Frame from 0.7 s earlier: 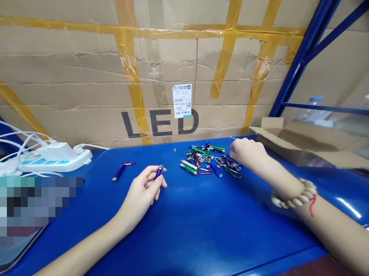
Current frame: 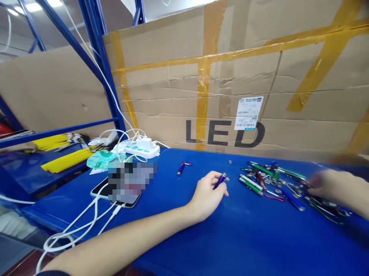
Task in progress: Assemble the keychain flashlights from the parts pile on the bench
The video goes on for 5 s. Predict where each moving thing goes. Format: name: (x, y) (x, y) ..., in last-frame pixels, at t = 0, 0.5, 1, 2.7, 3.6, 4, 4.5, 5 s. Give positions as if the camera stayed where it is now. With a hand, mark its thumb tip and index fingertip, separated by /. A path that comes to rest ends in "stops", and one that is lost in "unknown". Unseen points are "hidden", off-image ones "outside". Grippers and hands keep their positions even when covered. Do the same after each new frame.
purple keychain flashlight: (220, 181) (217, 183) (223, 187) (231, 198) (237, 208) (237, 207) (232, 201) (230, 198)
purple carabiner clip: (308, 189) (274, 164) (246, 200) (243, 203) (245, 197) (244, 197) (246, 199) (250, 198)
left hand: (223, 186)/(228, 181) (229, 186)/(224, 185) (244, 186)/(231, 192) (252, 210)/(237, 205) (251, 221)/(238, 215) (253, 219)/(240, 215) (249, 213)/(240, 208) (248, 197)/(238, 207)
right hand: (308, 189)/(308, 188) (286, 172)/(281, 171) (268, 208)/(252, 207) (252, 208)/(247, 212) (254, 201)/(244, 195) (252, 202)/(242, 194) (254, 204)/(239, 194) (251, 200)/(248, 214)

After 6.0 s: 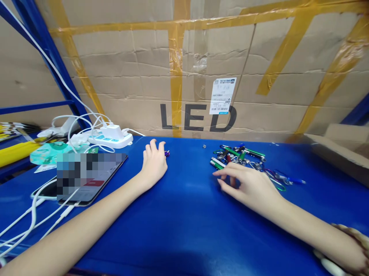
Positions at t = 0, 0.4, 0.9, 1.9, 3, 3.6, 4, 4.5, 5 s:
green keychain flashlight: (217, 166) (219, 167) (215, 174) (210, 183) (206, 172) (198, 168) (207, 165) (212, 173) (213, 176)
left hand: (162, 155)/(164, 143) (157, 155)/(158, 144) (161, 155)/(154, 154) (164, 152)/(158, 154) (204, 174)/(205, 171) (209, 166)/(213, 165) (215, 162)/(217, 167) (223, 173)/(220, 182) (222, 180)/(218, 184)
right hand: (222, 179)/(214, 177) (228, 172)/(224, 169) (224, 178)/(219, 175) (220, 186)/(213, 183) (218, 172)/(212, 170) (243, 155)/(237, 156) (263, 162)/(258, 164) (261, 163)/(259, 169) (229, 174)/(222, 170)

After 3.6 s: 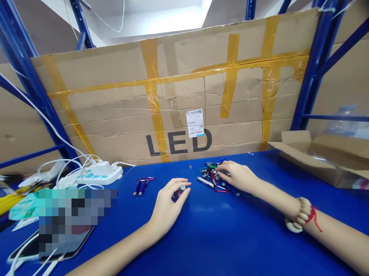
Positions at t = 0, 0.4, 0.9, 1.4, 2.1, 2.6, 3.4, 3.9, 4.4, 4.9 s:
green keychain flashlight: (179, 192) (187, 188) (190, 195) (193, 198) (191, 199) (192, 202) (191, 199) stops
left hand: (189, 188)/(193, 187) (193, 184)/(197, 188) (200, 193)/(200, 202) (202, 199)/(200, 205) (203, 201)/(201, 204) (204, 201)/(201, 207) (200, 198)/(200, 205) stops
right hand: (221, 171)/(217, 173) (237, 175)/(234, 177) (235, 176)/(235, 182) (204, 193)/(198, 191) (201, 197)/(197, 197) (201, 200)/(198, 202) (224, 174)/(220, 175) (226, 171)/(221, 174) (245, 169)/(236, 169) (231, 176)/(228, 176)

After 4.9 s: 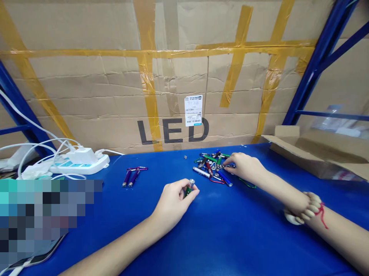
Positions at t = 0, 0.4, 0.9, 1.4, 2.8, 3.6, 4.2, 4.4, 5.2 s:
silver button battery: hidden hidden (221, 162) (196, 182) (194, 187) hidden hidden hidden hidden
silver button battery: hidden hidden hidden hidden hidden hidden hidden (221, 166) (193, 183)
left hand: (197, 189)/(196, 194) (197, 190)/(196, 196) (198, 191)/(197, 196) (200, 191)/(196, 200) (195, 190)/(199, 196) (192, 183)/(201, 184) (193, 184)/(200, 184) (193, 184)/(200, 184) (196, 186)/(194, 195)
right hand: (227, 167)/(224, 167) (226, 167)/(223, 168) (224, 163)/(222, 166) (203, 184)/(197, 184) (199, 191)/(195, 189) (228, 168)/(227, 172) (225, 169)/(224, 170) (225, 167)/(223, 169) (203, 187)/(194, 185)

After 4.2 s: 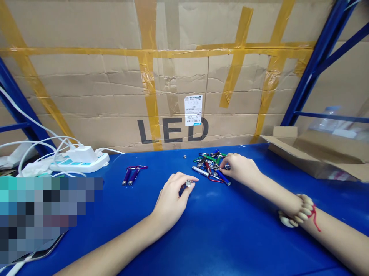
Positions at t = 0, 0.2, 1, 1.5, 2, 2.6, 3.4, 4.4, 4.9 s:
green keychain flashlight: (186, 186) (187, 185) (185, 189) (185, 187) (185, 187) (185, 188) (185, 188) (185, 187) (193, 190)
silver button battery: hidden (219, 165) (192, 181) hidden hidden hidden hidden hidden hidden
silver flashlight end cap: hidden hidden hidden hidden hidden hidden hidden (213, 171) (202, 182)
left hand: (192, 182)/(199, 182) (192, 183)/(199, 182) (195, 185)/(193, 194) (194, 184)/(198, 185) (194, 184)/(198, 187) (195, 183)/(198, 187) (195, 183)/(198, 188) (195, 184)/(197, 189) (202, 190)/(204, 194)
right hand: (224, 169)/(222, 169) (224, 166)/(222, 168) (202, 185)/(193, 184) (222, 155)/(215, 155) (219, 169)/(214, 168) (224, 171)/(218, 171) (215, 165)/(209, 166) (215, 170)/(215, 171) (202, 179)/(198, 175)

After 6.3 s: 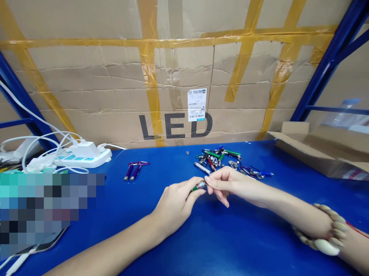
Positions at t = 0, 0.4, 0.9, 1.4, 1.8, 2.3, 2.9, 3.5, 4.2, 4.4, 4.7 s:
silver flashlight end cap: (205, 184) (203, 177) (204, 183) (201, 182) (203, 186) (204, 190) (202, 192) (197, 183) (206, 192) (204, 193) (202, 191)
left hand: (201, 188)/(207, 192) (199, 184)/(206, 177) (200, 187)/(208, 183) (199, 186)/(205, 179) (200, 188)/(206, 184) (201, 191)/(210, 190) (203, 195)/(204, 189) (196, 186)/(203, 181) (200, 194)/(203, 192) (201, 197)/(205, 194) (199, 196)/(201, 195)
right hand: (204, 181)/(210, 195) (203, 176)/(210, 182) (204, 184)/(206, 184) (214, 184)/(206, 184) (218, 180)/(207, 184) (218, 181)/(208, 187) (201, 190)/(207, 192) (200, 185)/(204, 185) (209, 189)/(208, 193) (207, 190)/(207, 193) (200, 191)/(206, 194)

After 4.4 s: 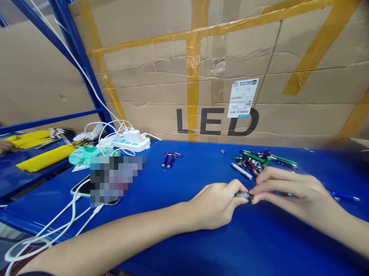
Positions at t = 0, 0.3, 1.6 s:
green keychain flashlight: (239, 195) (238, 193) (233, 184)
silver flashlight end cap: (250, 197) (247, 194) (241, 182)
left hand: (244, 200)/(248, 198) (241, 198)/(245, 198) (240, 181)/(238, 188)
right hand: (255, 195)/(253, 198) (246, 193)/(251, 199) (266, 164)/(262, 161)

